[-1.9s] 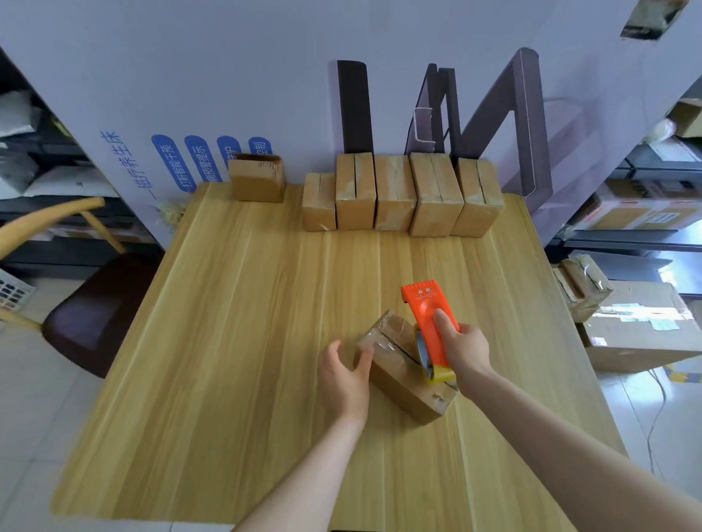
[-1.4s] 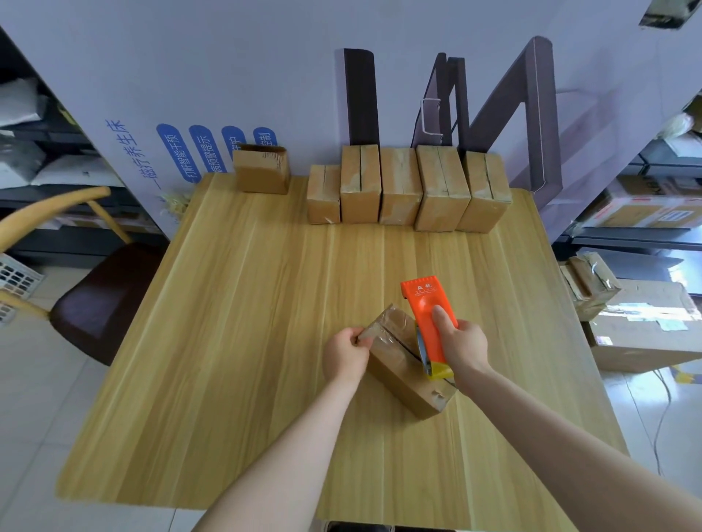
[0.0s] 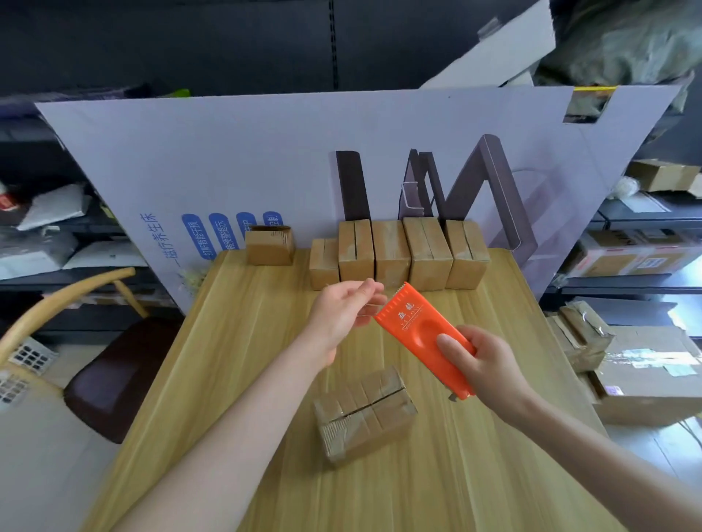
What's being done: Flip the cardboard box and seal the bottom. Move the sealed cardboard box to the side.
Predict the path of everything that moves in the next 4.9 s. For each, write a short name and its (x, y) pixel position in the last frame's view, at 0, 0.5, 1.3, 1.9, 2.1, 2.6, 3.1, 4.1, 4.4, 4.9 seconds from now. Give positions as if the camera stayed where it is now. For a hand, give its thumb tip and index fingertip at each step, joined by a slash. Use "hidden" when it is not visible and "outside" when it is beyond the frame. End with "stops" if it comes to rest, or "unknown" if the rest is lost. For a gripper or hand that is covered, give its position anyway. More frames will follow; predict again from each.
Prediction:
orange tape dispenser: (428, 340) (411, 333) (472, 422) (456, 452) (452, 448) (446, 408) (423, 378) (418, 374) (424, 375) (431, 377)
medium cardboard box: (365, 414) (365, 414) (365, 414) (365, 414) (365, 414) (372, 421) (370, 425) (403, 426) (409, 427) (409, 429)
left hand: (371, 282)/(383, 290) (372, 289)/(370, 289) (378, 318)/(380, 317) (379, 360)/(388, 352) (379, 363)/(389, 357) (359, 369)/(342, 358) (357, 381)/(341, 371) (377, 390)/(359, 392) (380, 388)/(390, 365) (390, 383)/(391, 368)
right hand: (437, 338)/(438, 354) (421, 333)/(427, 349) (475, 411)/(490, 439) (457, 434)/(473, 464) (453, 430)/(470, 459) (444, 394)/(463, 413) (420, 367)/(436, 373) (426, 359)/(425, 386) (432, 358)/(430, 384) (442, 360)/(440, 386)

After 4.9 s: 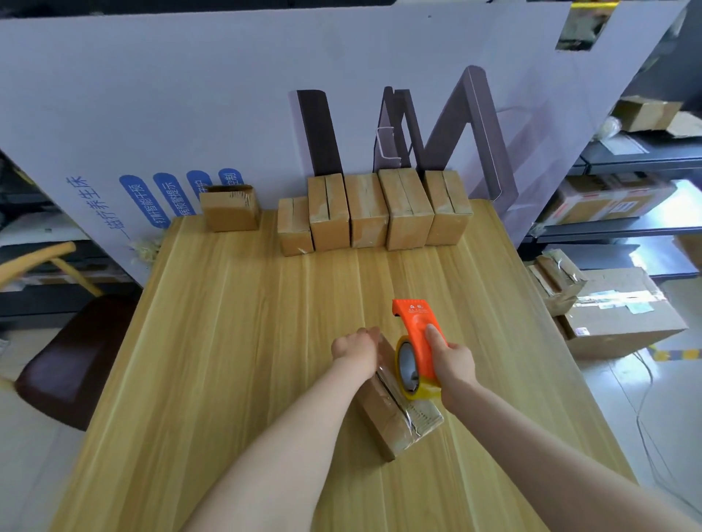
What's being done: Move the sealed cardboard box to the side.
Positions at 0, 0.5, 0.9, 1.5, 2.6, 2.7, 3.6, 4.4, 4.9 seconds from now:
orange tape dispenser: (418, 344) (420, 345) (418, 344) (417, 346) (469, 291) (488, 273) (502, 221) (251, 171) (256, 170)
medium cardboard box: (396, 397) (395, 396) (390, 396) (386, 398) (396, 350) (404, 334) (428, 251) stops
small cardboard box with black lettering: (230, 208) (230, 208) (230, 208) (230, 208) (230, 208) (230, 208) (230, 208) (229, 202) (245, 215)
left hand: (374, 352)/(374, 335) (371, 347)/(361, 313) (340, 356)/(332, 349) (345, 376)/(332, 385) (391, 340)/(371, 352) (401, 323)/(390, 336) (426, 243)/(414, 258) (201, 189)/(196, 171) (234, 216)/(235, 184)
right hand: (429, 325)/(427, 353) (429, 327)/(425, 354) (428, 325)/(427, 355) (426, 327)/(424, 354) (478, 275)/(472, 302) (497, 256)/(490, 282) (510, 209)/(515, 231) (254, 164)/(262, 181) (256, 162)/(263, 179)

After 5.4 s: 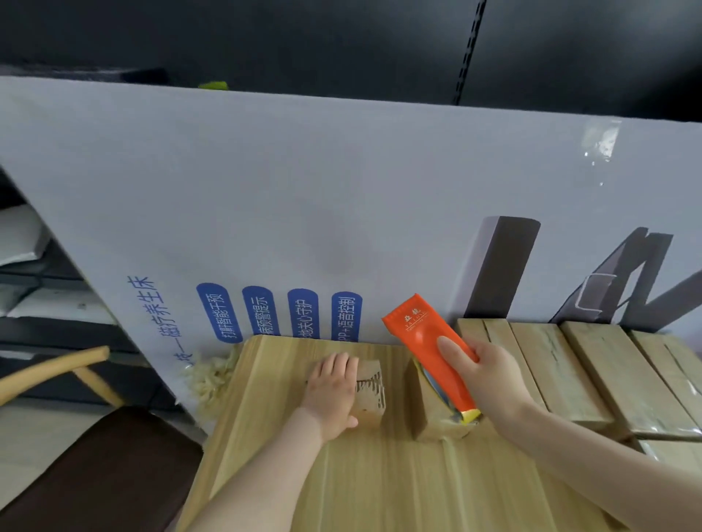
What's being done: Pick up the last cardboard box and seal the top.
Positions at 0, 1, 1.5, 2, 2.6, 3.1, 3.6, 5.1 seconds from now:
orange tape dispenser: (435, 354) hidden hidden hidden hidden hidden hidden outside
small cardboard box with black lettering: (351, 392) outside outside stops
left hand: (360, 414)/(356, 351) outside unknown

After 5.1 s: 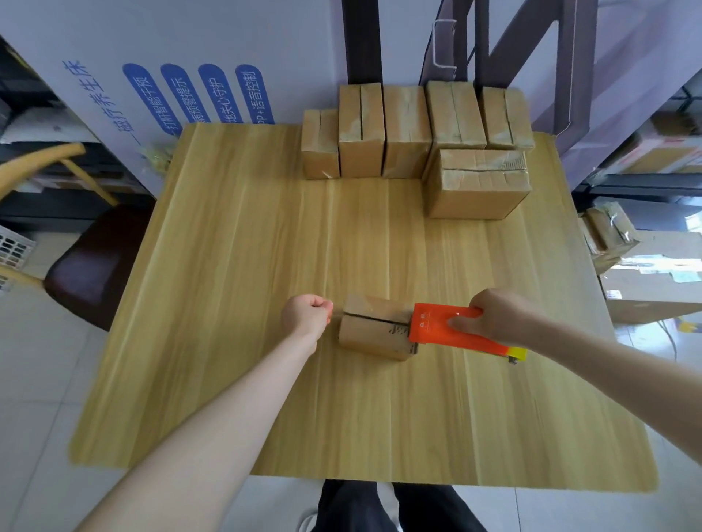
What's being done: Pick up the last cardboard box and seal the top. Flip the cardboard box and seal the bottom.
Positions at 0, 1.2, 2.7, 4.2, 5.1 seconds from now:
orange tape dispenser: (463, 330) (460, 334) (466, 343) (600, 200) (548, 280)
small cardboard box with black lettering: (377, 327) (384, 332) (384, 327) (372, 345) (372, 345)
left hand: (325, 305)/(330, 311) (395, 296)/(397, 281) (411, 320)/(404, 303) (494, 32)/(526, 94) (355, 151)/(367, 141)
right hand: (445, 317)/(474, 325) (451, 315)/(475, 330) (445, 320)/(465, 327) (628, 194)/(668, 247) (564, 271)/(588, 312)

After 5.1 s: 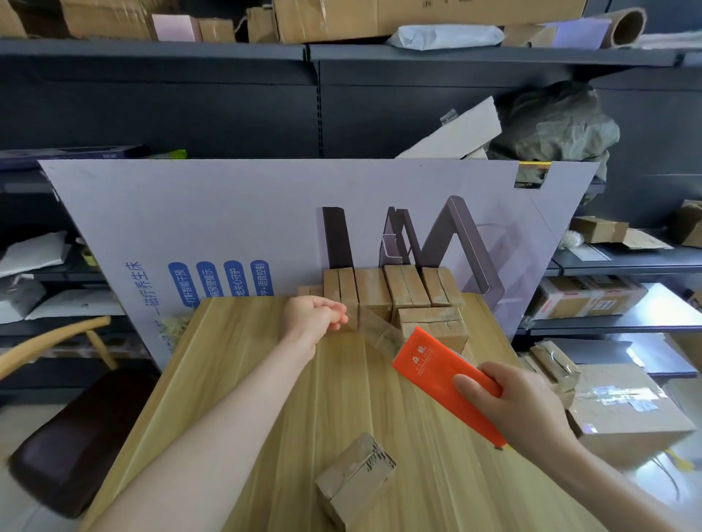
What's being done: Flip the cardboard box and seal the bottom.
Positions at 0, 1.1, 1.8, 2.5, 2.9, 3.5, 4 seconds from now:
orange tape dispenser: (451, 384) (437, 492) (426, 469) (430, 461) (423, 444) (428, 444) (430, 444)
small cardboard box with black lettering: (355, 479) (355, 479) (366, 472) (376, 471) (396, 467) (399, 469) (401, 469)
left hand: (338, 319)/(344, 313) (358, 427)/(360, 431) (355, 442)/(346, 439) (361, 448)/(351, 451) (374, 450)/(360, 462) (387, 456)/(381, 425) (392, 458)/(372, 408)
right hand: (457, 377)/(476, 401) (440, 479)/(459, 500) (426, 459)/(448, 471) (425, 443)/(447, 460) (426, 427)/(438, 457) (434, 423)/(444, 457) (435, 425)/(443, 459)

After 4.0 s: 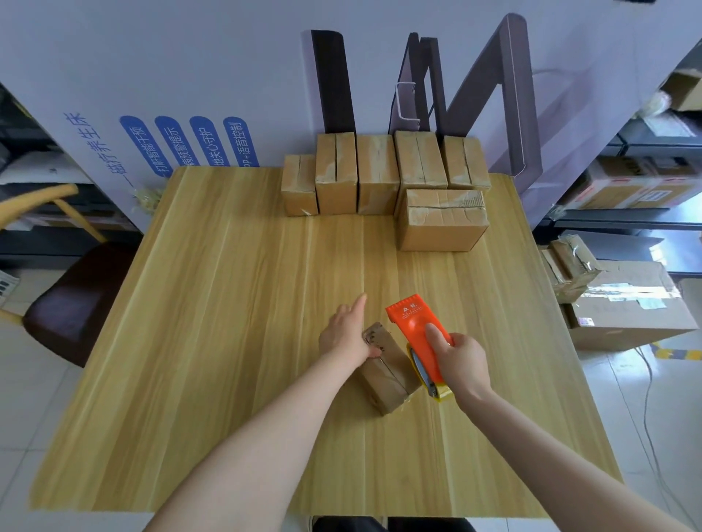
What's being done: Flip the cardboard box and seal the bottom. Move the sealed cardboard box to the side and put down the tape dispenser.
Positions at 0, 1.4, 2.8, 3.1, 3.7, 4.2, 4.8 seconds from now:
orange tape dispenser: (422, 341) (416, 344) (411, 343) (420, 328) (436, 324) (427, 288) (411, 286)
small cardboard box with black lettering: (385, 369) (380, 365) (378, 368) (373, 381) (343, 384) (335, 390) (335, 390)
left hand: (379, 349)/(363, 298) (354, 344)/(348, 331) (343, 352)/(345, 344) (344, 373)/(326, 334) (356, 353)/(332, 327) (366, 230)/(369, 212) (357, 215)/(356, 216)
right hand: (431, 324)/(434, 356) (426, 325)/(430, 356) (419, 323)/(426, 355) (428, 317)/(430, 350) (450, 319)/(446, 340) (443, 286)/(441, 303) (422, 278)/(444, 308)

